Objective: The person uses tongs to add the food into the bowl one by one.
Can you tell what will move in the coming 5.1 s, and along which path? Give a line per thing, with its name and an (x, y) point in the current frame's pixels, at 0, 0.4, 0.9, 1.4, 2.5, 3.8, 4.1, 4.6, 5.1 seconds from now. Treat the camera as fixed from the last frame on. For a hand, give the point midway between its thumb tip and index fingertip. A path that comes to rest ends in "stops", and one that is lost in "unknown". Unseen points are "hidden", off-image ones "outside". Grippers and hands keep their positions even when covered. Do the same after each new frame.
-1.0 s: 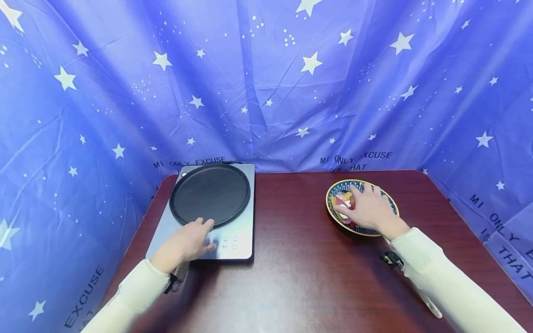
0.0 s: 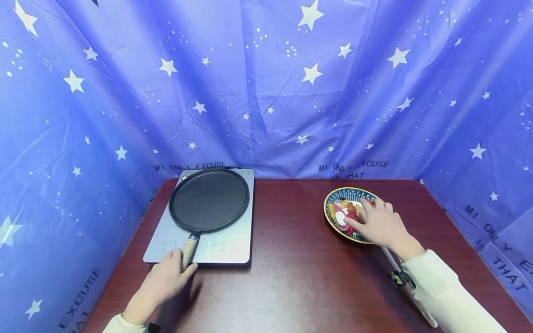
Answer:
cream kitchen tongs: (395, 265) (395, 265) (395, 265) (395, 265) (393, 258) (388, 247) (384, 245) stops
right hand: (360, 212) (366, 214) (381, 224) (400, 247) (410, 268) (407, 252) (400, 252) (397, 251) (394, 251)

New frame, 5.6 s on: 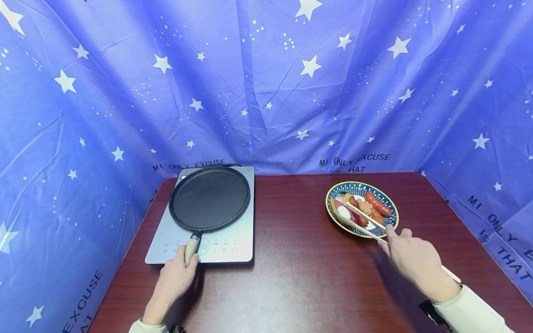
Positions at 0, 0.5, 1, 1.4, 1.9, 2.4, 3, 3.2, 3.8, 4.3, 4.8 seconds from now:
cream kitchen tongs: (390, 239) (388, 238) (383, 237) (383, 238) (386, 236) (385, 236) (387, 232) (382, 231) (357, 226) (334, 221) (311, 219)
pink and white food piece: (343, 213) (343, 212) (341, 212) (339, 205) (345, 201) (348, 199) (352, 191) (346, 189) (323, 186) (300, 186) (277, 187)
right hand: (394, 238) (392, 240) (386, 238) (389, 243) (388, 239) (389, 240) (389, 236) (386, 237) (364, 234) (339, 228) (316, 226)

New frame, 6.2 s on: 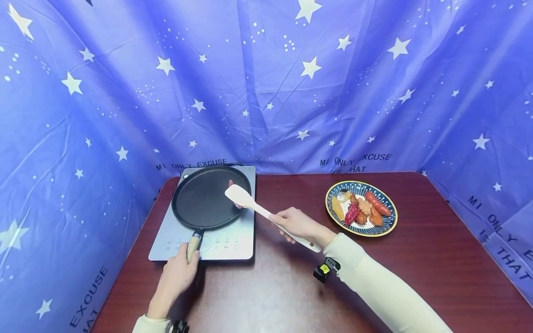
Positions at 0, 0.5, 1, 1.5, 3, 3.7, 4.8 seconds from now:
cream kitchen tongs: (272, 216) (262, 217) (258, 216) (253, 212) (239, 205) (234, 202) (234, 195)
pink and white food piece: (236, 193) (228, 196) (227, 195) (221, 194) (208, 191) stops
right hand: (278, 225) (270, 225) (265, 222) (261, 217) (247, 210) (241, 207) (243, 200)

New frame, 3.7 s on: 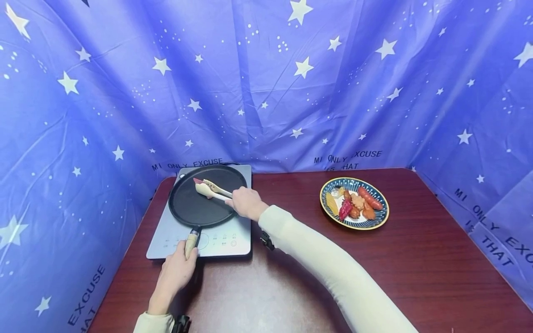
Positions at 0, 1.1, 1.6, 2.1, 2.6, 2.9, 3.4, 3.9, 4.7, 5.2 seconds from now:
cream kitchen tongs: (231, 199) (231, 193) (249, 191) (272, 192) (309, 198) (321, 208) (343, 217) (359, 221) (366, 225) (367, 225)
right hand: (238, 204) (240, 198) (258, 195) (281, 197) (316, 203) (330, 213) (353, 224) (366, 226) (373, 231) (377, 233)

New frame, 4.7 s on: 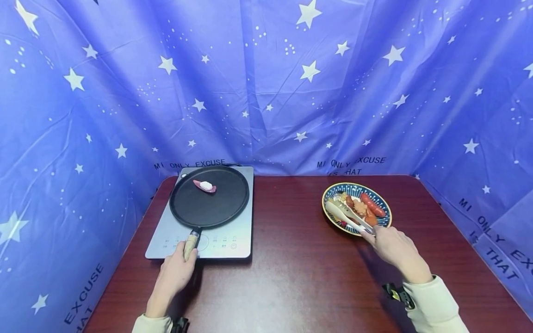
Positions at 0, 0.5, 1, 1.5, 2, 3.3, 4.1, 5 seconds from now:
cream kitchen tongs: (369, 231) (370, 232) (370, 230) (373, 227) (372, 229) (380, 229) (374, 225) (370, 222)
right hand: (376, 238) (380, 240) (379, 239) (383, 238) (382, 238) (388, 237) (382, 232) (377, 229)

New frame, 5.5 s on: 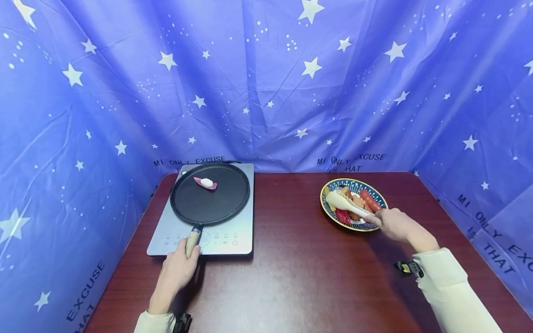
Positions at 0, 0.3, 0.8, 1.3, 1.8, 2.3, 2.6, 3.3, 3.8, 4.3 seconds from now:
cream kitchen tongs: (371, 217) (377, 219) (372, 217) (374, 218) (382, 222) (384, 224) (382, 224) (383, 224) (381, 222) (380, 221)
yellow food slice: (331, 196) (334, 197) (334, 196) (333, 194) (336, 191) (338, 190) (337, 188) (338, 186) (338, 183) (335, 181)

